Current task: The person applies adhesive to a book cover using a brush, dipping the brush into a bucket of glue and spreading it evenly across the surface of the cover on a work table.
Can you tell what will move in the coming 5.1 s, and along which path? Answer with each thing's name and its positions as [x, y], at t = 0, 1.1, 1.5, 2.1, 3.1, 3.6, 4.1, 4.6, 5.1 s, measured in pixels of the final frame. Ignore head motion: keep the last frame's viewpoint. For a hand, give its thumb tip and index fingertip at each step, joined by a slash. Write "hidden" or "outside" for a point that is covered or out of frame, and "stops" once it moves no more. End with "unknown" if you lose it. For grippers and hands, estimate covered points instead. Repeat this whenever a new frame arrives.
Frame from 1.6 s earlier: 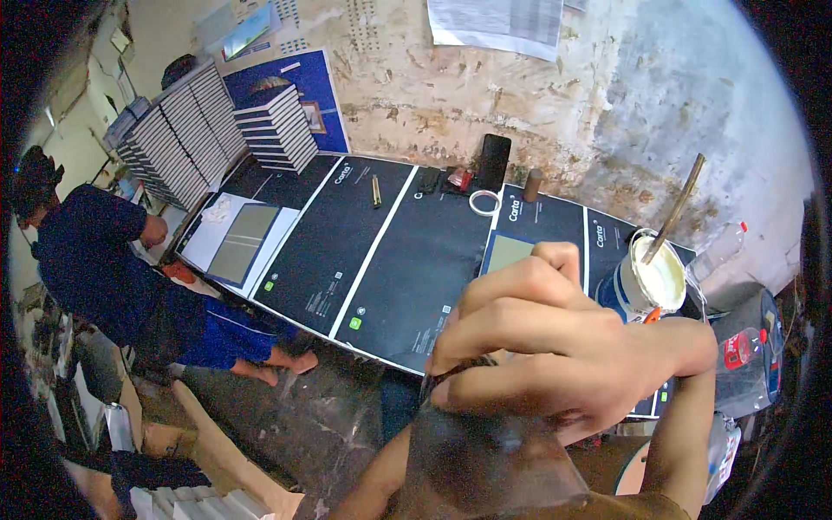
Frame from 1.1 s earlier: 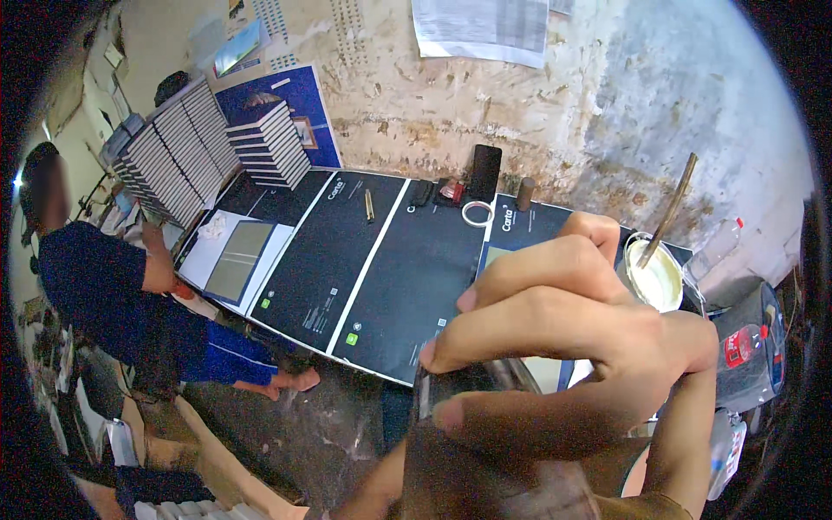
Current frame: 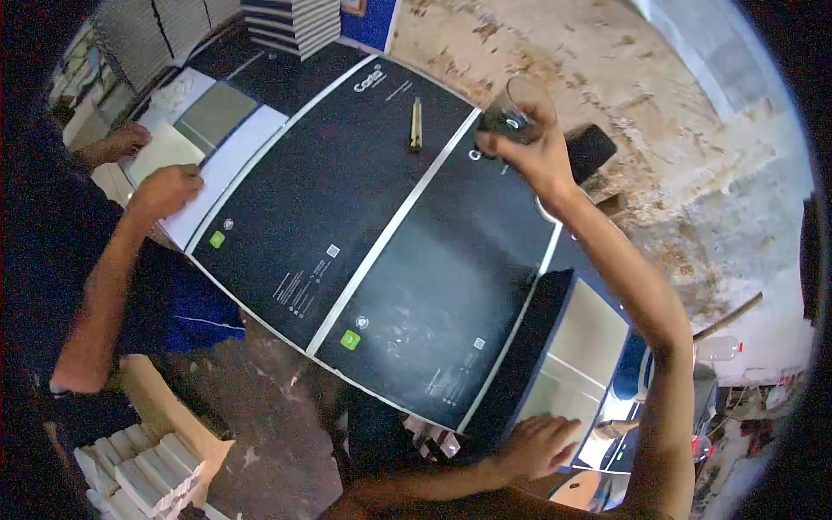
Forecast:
small drinking glass: [516, 113] [441, 86] stops
left hand: [573, 444]/[578, 421] [569, 438]/[573, 418] [546, 423]/[550, 401] [539, 409]/[537, 389] [534, 410]/[535, 390] [542, 401]/[538, 387] [512, 400]/[511, 370] [526, 383]/[531, 360] [540, 385]/[546, 363]
right hand: [482, 137]/[505, 113] [484, 113]/[506, 105] [558, 169]/[571, 161] [543, 190]/[549, 169] [552, 187]/[550, 184] [554, 173]/[554, 169] [548, 424]/[549, 389] [513, 442]/[538, 404] [509, 448]/[538, 399]

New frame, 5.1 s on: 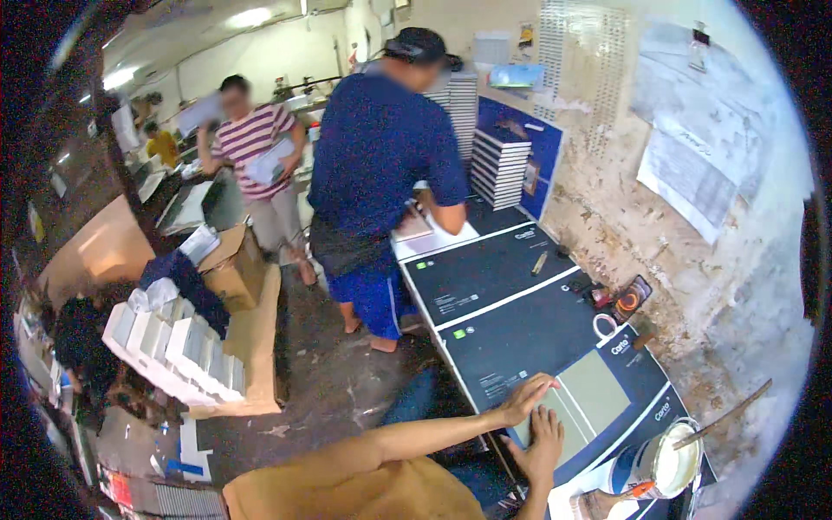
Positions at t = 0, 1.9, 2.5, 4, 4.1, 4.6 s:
left hand: [543, 384]/[555, 387] [547, 406]/[551, 386] [567, 382]/[563, 375] [520, 371]/[523, 365] [516, 370]/[519, 361] [543, 359]/[537, 364]
right hand: [505, 440]/[541, 410] [521, 425]/[526, 428] [504, 477]/[530, 466] [506, 465]/[539, 474] [506, 468]/[539, 475] [520, 476]/[544, 477]

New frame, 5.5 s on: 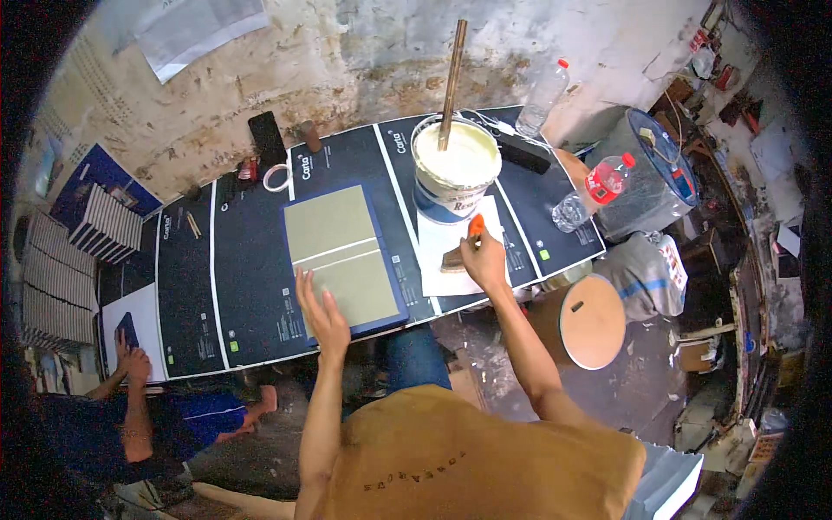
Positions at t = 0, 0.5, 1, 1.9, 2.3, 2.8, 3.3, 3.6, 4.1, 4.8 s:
wide brush with orange-tipped handle: [464, 248] [494, 127] [480, 116] [353, 159] [436, 164] [466, 133] [461, 136] [441, 114] [405, 261] [409, 211]
left hand: [322, 292]/[310, 272] [332, 289]/[320, 269] [334, 290]/[319, 272] [299, 293]/[303, 280] [300, 297]/[308, 282] [298, 292]/[306, 279] [290, 295]/[300, 281] [269, 295]/[291, 281] [268, 304]/[294, 285] [285, 296]/[304, 288]
right hand: [462, 240]/[473, 235] [496, 118]/[505, 117] [473, 95]/[490, 100] [338, 157]/[343, 136] [429, 162]/[436, 159] [442, 104]/[465, 113] [440, 123]/[465, 129] [417, 95]/[443, 92] [398, 254]/[399, 250] [395, 199]/[407, 209]

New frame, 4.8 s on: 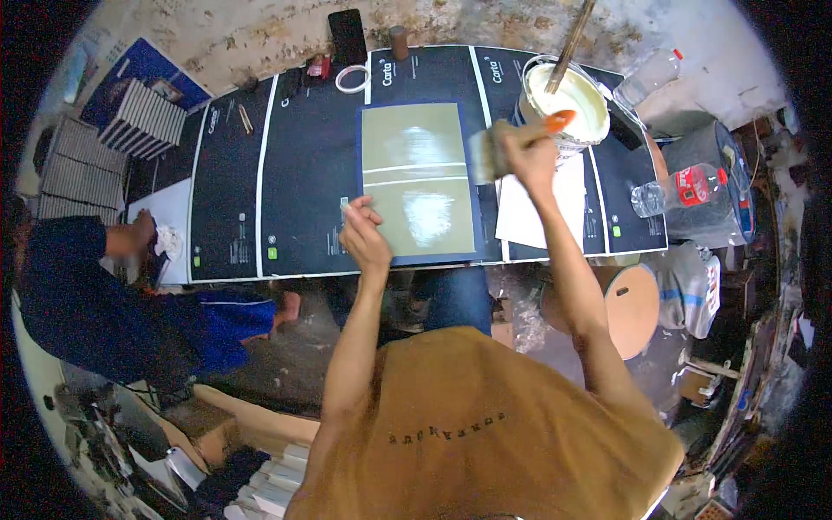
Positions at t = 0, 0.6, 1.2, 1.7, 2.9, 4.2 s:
wide brush with orange-tipped handle: [510, 144] [544, 195] [547, 216] [540, 212] [441, 53] [418, 86]
left hand: [349, 206]/[370, 200] [327, 215]/[360, 197] [325, 216]/[362, 198] [328, 214]/[363, 198] [339, 212]/[373, 210] [344, 207]/[372, 210]
right hand: [501, 127]/[508, 141] [534, 180]/[537, 186] [533, 203]/[537, 207] [524, 199]/[529, 204] [414, 75]/[425, 67] [421, 88]/[421, 82]

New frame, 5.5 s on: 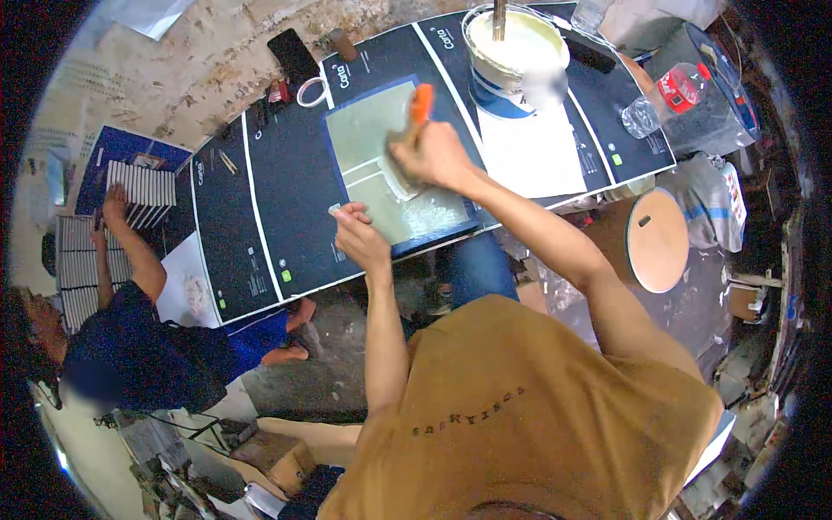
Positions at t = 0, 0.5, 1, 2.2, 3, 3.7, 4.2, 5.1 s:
wide brush with orange-tipped handle: [408, 153] [456, 173] [424, 179] [376, 302] [388, 302] [369, 237] [453, 269] [492, 227]
left hand: [336, 210]/[363, 210] [338, 208]/[362, 207] [322, 78]/[341, 98] [364, 75]/[351, 87] [382, 74]/[357, 89] [378, 74]/[354, 88] [379, 75]/[352, 90] [378, 83]/[346, 97]
right hand: [401, 140]/[422, 143] [453, 170]/[463, 166] [424, 186]/[400, 164] [384, 284]/[366, 279] [396, 298]/[375, 296] [374, 237]/[361, 232] [456, 263]/[436, 261] [510, 224]/[493, 230]

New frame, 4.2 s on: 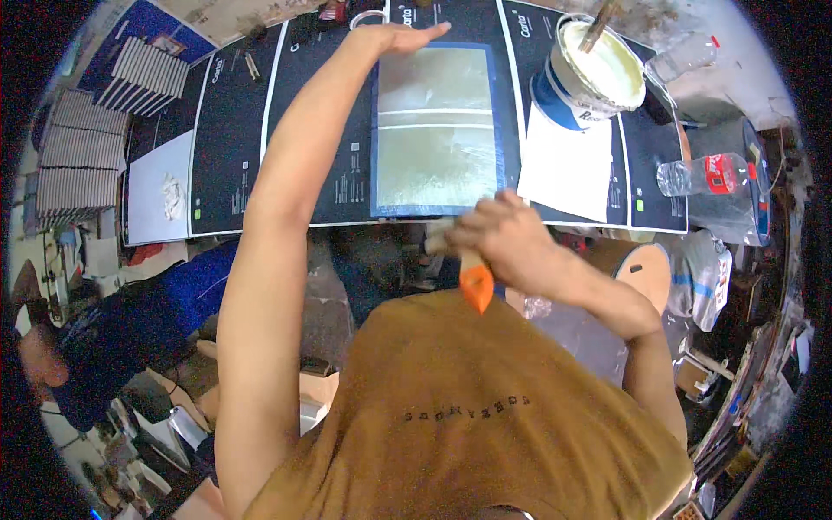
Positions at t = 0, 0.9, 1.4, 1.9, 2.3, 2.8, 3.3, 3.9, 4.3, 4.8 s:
wide brush with orange-tipped handle: [468, 253] [517, 223] [524, 232] [413, 88] [496, 54] [386, 22] [367, 38] [460, 67] [502, 89] [388, 83]
left hand: [449, 32]/[408, 38] [442, 39]/[398, 43] [412, 42]/[376, 54] [429, 185]/[392, 157] [427, 188]/[392, 159] [429, 190]/[392, 164] [430, 200]/[394, 164] [429, 201]/[394, 162] [432, 199]/[394, 162] [413, 198]/[387, 167]
right hand: [474, 248]/[452, 240] [536, 227]/[516, 226] [540, 238]/[526, 234] [406, 87]/[412, 87] [495, 53]/[496, 50] [378, 33]/[386, 22] [358, 54]/[354, 45] [460, 76]/[461, 75] [492, 107]/[497, 99] [373, 104]/[389, 89]

